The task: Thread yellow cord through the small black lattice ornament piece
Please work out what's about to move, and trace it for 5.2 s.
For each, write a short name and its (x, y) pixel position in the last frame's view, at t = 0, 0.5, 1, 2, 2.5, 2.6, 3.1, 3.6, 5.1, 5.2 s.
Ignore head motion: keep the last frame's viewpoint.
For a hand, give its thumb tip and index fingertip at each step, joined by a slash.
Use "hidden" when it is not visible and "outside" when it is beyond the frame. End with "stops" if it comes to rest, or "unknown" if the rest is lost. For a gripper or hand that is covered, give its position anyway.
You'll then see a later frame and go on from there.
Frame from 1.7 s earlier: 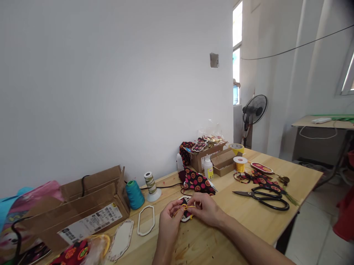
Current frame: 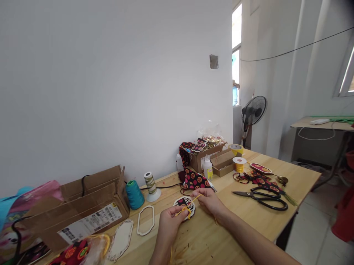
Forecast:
right hand: (193, 191)/(192, 197) (202, 178)/(208, 196) (184, 188)/(194, 193) (184, 205)/(186, 211) (181, 201)/(185, 208) (182, 200)/(186, 207) (183, 200)/(185, 207) (183, 200)/(185, 206) (184, 195)/(187, 203) (185, 192)/(188, 201)

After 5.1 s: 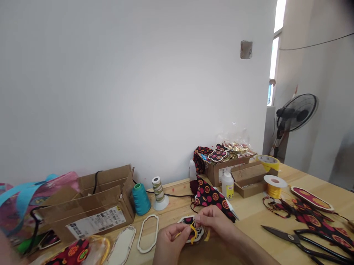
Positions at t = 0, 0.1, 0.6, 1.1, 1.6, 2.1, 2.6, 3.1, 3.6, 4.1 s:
left hand: (193, 226)/(194, 227) (194, 227)/(195, 228) (189, 227)/(192, 231) (191, 224)/(191, 230) (189, 228)/(186, 229) (191, 228)/(186, 217) (190, 229)/(186, 221) (190, 228)/(187, 221) (194, 232)/(195, 233) (193, 231)/(195, 233)
right hand: (194, 217)/(197, 228) (196, 213)/(198, 226) (188, 230)/(184, 226) (192, 227)/(191, 233) (192, 232)/(189, 234) (189, 228)/(187, 237) (213, 204)/(216, 220) (196, 232)/(197, 234) (192, 230)/(192, 233) (192, 224)/(193, 228)

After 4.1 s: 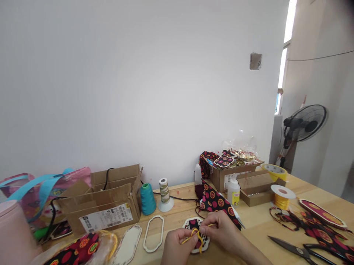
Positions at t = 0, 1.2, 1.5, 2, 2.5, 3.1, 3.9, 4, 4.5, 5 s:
left hand: (199, 234)/(201, 236) (200, 232)/(200, 233) (197, 229)/(200, 228) (196, 227)/(198, 229) (200, 230)/(201, 229) (196, 226)/(201, 231) (202, 234)/(203, 233) (202, 235)/(202, 235) (199, 230)/(201, 231) (199, 229)/(201, 229)

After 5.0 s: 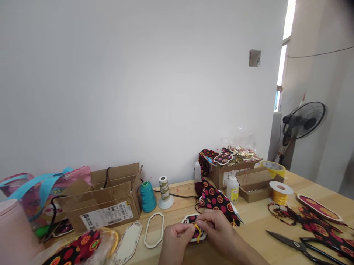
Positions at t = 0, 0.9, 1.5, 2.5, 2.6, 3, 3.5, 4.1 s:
left hand: (198, 225)/(201, 225) (198, 224)/(199, 226) (201, 229)/(201, 229) (195, 223)/(195, 226) (194, 221)/(195, 225) (194, 220)/(196, 227) (198, 223)/(198, 234) (197, 223)/(198, 230)
right hand: (197, 220)/(196, 231) (198, 219)/(199, 229) (199, 219)/(200, 228) (194, 228)/(194, 235) (194, 228)/(194, 233) (196, 226)/(195, 232) (197, 220)/(197, 232) (197, 217)/(198, 230)

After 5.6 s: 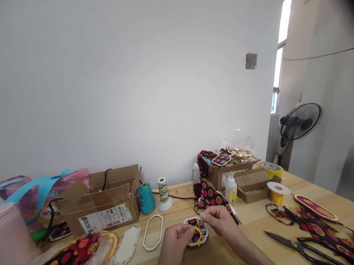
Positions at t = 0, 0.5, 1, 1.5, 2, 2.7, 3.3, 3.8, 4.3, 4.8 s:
yellow cord: (198, 231) (198, 227) (196, 228) (196, 225) (196, 228) (195, 229) (195, 230) (194, 230) (191, 229) (194, 230)
left hand: (196, 226)/(198, 229) (195, 224)/(199, 225) (195, 226)/(197, 225) (197, 228)/(198, 222) (198, 227)/(198, 227) (197, 226)/(201, 233) (194, 225)/(195, 228) (194, 227)/(193, 226) (195, 228)/(191, 220) (198, 227)/(193, 220)
right hand: (200, 213)/(202, 224) (206, 223)/(191, 215) (205, 212)/(196, 212) (205, 213)/(196, 212) (204, 215)/(194, 212) (197, 233)/(188, 230) (196, 230)/(194, 234) (196, 234)/(193, 238) (192, 228)/(192, 240) (197, 230)/(195, 233)

